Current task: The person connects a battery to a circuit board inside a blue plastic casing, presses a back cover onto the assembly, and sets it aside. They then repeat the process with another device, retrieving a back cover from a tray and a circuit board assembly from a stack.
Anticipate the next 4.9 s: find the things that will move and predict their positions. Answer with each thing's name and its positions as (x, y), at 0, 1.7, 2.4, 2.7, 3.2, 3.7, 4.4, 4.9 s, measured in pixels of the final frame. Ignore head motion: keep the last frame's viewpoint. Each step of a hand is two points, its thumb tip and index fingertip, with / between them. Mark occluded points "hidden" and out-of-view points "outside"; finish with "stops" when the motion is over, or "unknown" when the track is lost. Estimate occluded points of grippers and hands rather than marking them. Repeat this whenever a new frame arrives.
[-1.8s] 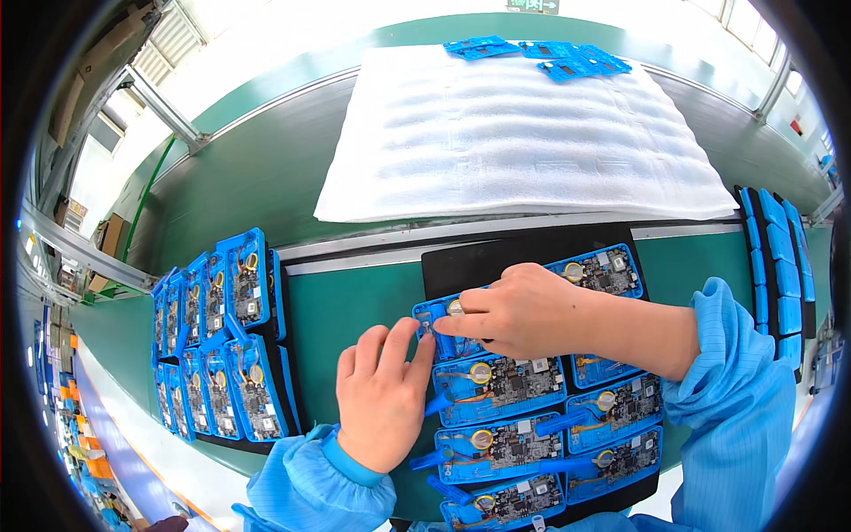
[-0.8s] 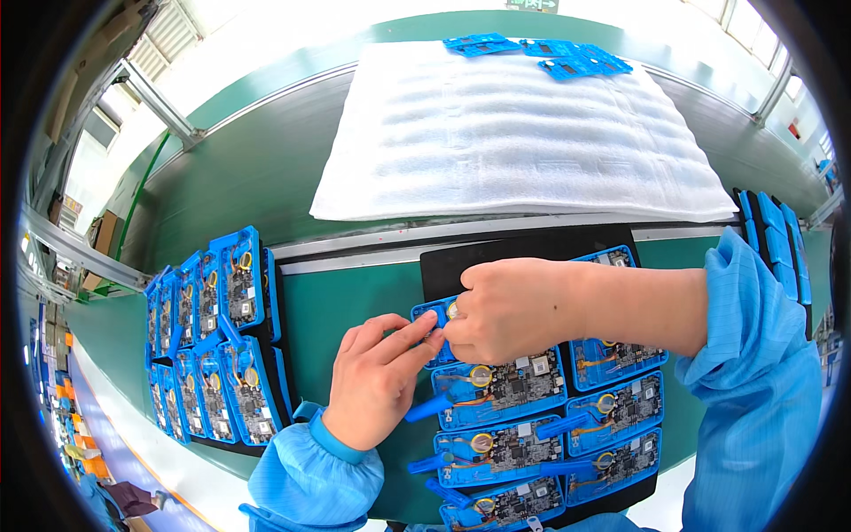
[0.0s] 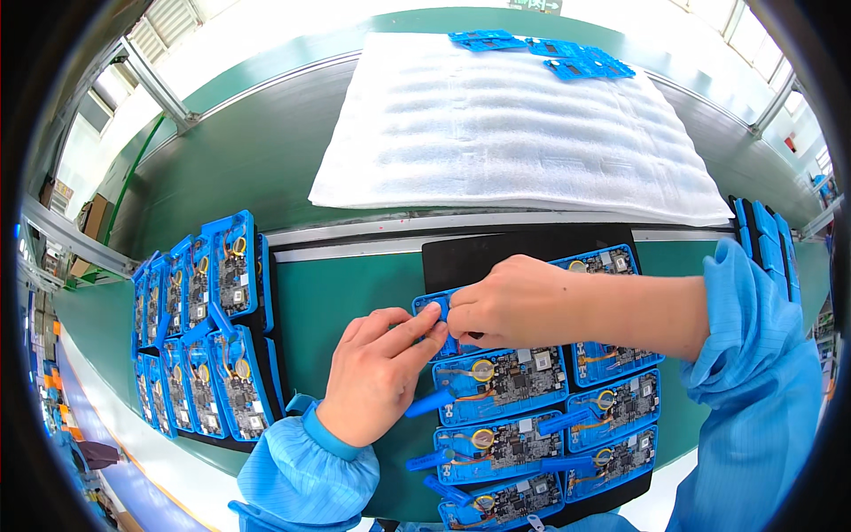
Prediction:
blue casing with circuit board: (468, 321) (468, 321) (468, 321) (468, 321) (468, 321) (483, 317) (453, 309) hidden
blue plastic back cover: (574, 69) (574, 69) (574, 69) (574, 69) (578, 90) (588, 89) (569, 86) (508, 246)
blue cylindrical battery: (444, 330) (440, 327) (440, 325) (443, 329) (450, 327) (443, 329) (419, 310) (419, 310)
left hand: (411, 357)/(443, 328) (410, 378)/(452, 357) (429, 373)/(451, 352) (432, 377)/(459, 356) (420, 372)/(452, 335) (416, 351)/(437, 325) (393, 308)/(395, 283) (462, 322)/(461, 272)
right hand: (469, 337)/(474, 326) (493, 336)/(477, 335) (515, 156)/(523, 157) (564, 90)/(569, 71) (565, 107)/(564, 97) (557, 322)/(552, 290) (581, 92)/(593, 101) (510, 208)/(522, 221)

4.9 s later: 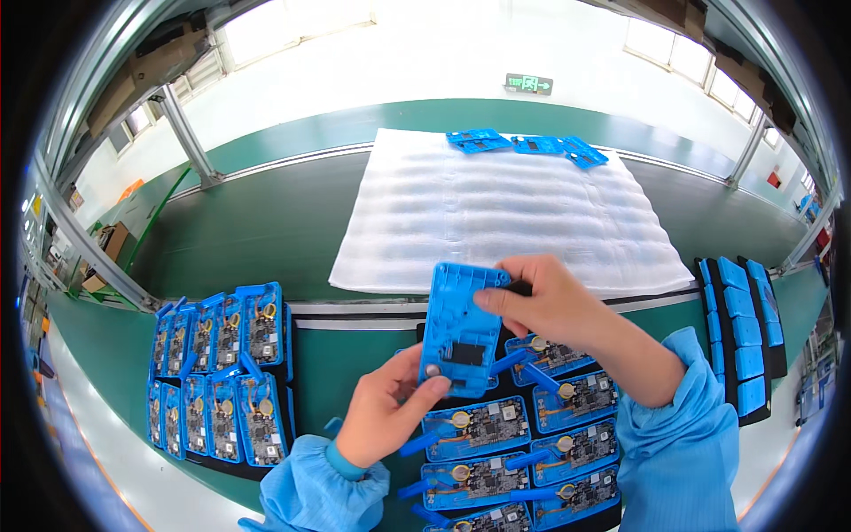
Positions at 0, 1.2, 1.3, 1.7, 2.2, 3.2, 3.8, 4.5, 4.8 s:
blue casing with circuit board: hidden hidden hidden (440, 370) (450, 375) (452, 387) (459, 415) (447, 420) (464, 415)
blue plastic back cover: (463, 329) (442, 351) (454, 353) (451, 307) (443, 366) (453, 382) (454, 400) (420, 413) (446, 406)
left hand: (441, 380)/(442, 345) (426, 390)/(440, 382) (433, 385)/(448, 384) (379, 353)/(379, 331) (421, 391)/(409, 341) (421, 397)/(413, 360) (427, 428)/(423, 397) (426, 432)/(426, 406) (427, 434)/(425, 408)
right hand: (475, 300)/(487, 308) (510, 346)/(454, 343) (497, 388)/(439, 349) (464, 357)/(469, 299) (474, 403)/(464, 338) (482, 396)/(479, 347) (490, 410)/(492, 389) (451, 430)/(438, 396) (513, 410)/(498, 386)

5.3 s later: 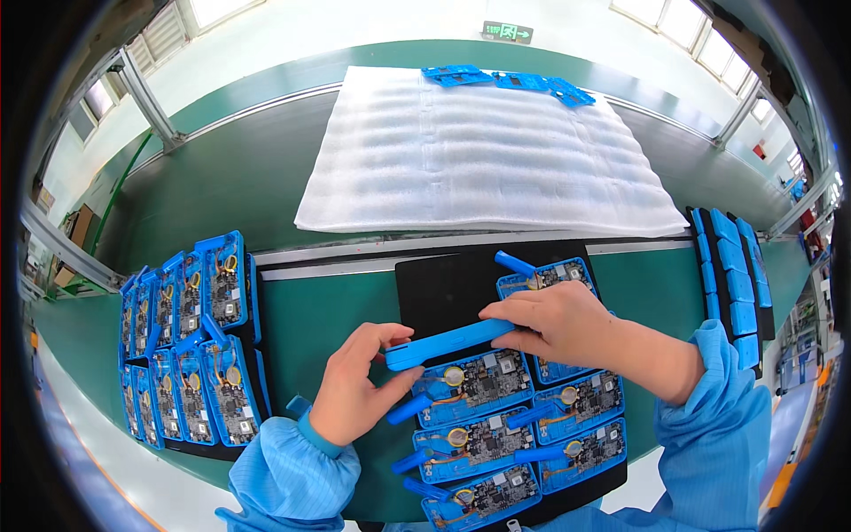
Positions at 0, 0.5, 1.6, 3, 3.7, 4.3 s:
blue casing with circuit board: (451, 347) (439, 326) (450, 315) (441, 307) (443, 314) (443, 314)
blue plastic back cover: (449, 340) (439, 323) (450, 310) (441, 303) (442, 311) (442, 311)
blue plastic back cover: (568, 93) (568, 93) (568, 93) (568, 93) (569, 89) (585, 135)
left hand: (414, 367)/(408, 337) (409, 350)/(391, 308) (441, 333)/(449, 300) (424, 335)/(433, 306) (434, 374)/(437, 341) (442, 358)/(441, 336)
right hand: (500, 343)/(488, 313) (483, 321)/(468, 287) (477, 314)/(473, 301) (520, 198)/(522, 190) (561, 107)/(563, 100) (569, 144)/(577, 149)

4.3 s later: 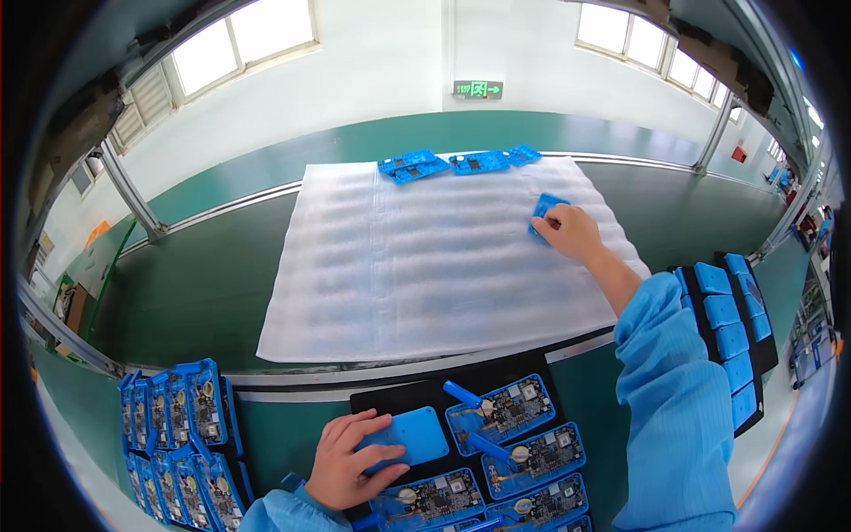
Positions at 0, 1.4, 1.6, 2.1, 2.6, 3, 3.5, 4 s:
blue plastic back cover: (549, 218) (438, 470) (465, 396) (447, 297) (450, 311) stops
blue cylindrical battery: (368, 521) (368, 521) (371, 508) (372, 509) (372, 510) (400, 500) (396, 494) (385, 509)
left hand: (404, 470)/(400, 453) (373, 514)/(358, 481) (379, 518)/(375, 494) (391, 522)/(403, 507) (361, 520)/(380, 506) (382, 517)/(394, 499) outside/(388, 510) (392, 510)/(383, 501)
right hand: (535, 227)/(544, 229) (485, 507)/(448, 470) (483, 438)/(494, 379) (457, 292)/(468, 298) (436, 496)/(429, 489) (402, 517)/(409, 499) (412, 509)/(410, 495) (417, 528)/(406, 509)

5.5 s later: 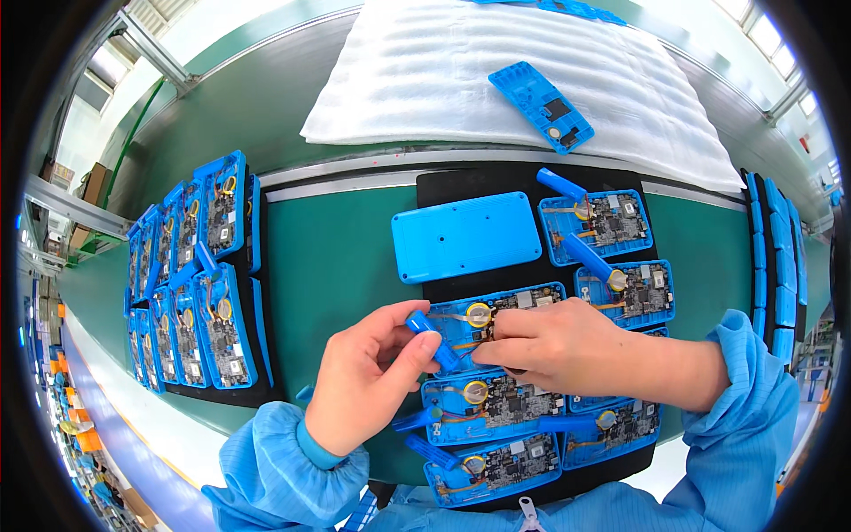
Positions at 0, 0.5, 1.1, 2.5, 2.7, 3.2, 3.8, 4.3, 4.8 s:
left hand: (437, 339)/(425, 308) (440, 337)/(430, 306) (452, 349)/(437, 308) (448, 366)/(429, 322) (447, 365)/(426, 319) (444, 372)/(427, 327) (439, 362)/(417, 320) stops
right hand: (508, 366)/(481, 358) (507, 367)/(483, 354) (513, 365)/(496, 355) (501, 361)/(479, 354) (485, 358)/(479, 352) (475, 360)/(476, 350) (475, 361)/(478, 352) (484, 355)/(470, 350) (485, 351)/(471, 349)

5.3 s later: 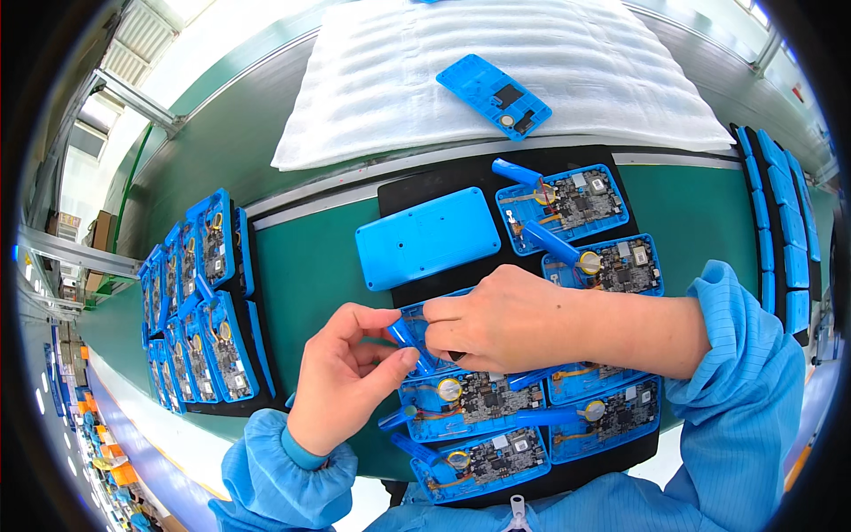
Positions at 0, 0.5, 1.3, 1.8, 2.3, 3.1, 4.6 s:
blue cylindrical battery: (411, 346) (421, 342) (420, 340) (426, 340) stops
left hand: (413, 356)/(396, 319) (419, 354)/(406, 315) (426, 357)/(401, 318) (426, 338)/(414, 314) (422, 340)/(405, 315) (387, 387)/(411, 349) (387, 359)/(426, 333)
right hand: (457, 355)/(451, 343) (461, 357)/(458, 342) (460, 351)/(459, 336) (463, 353)/(462, 336) (453, 354)/(462, 334) (437, 366)/(423, 311) (532, 91)/(550, 79)

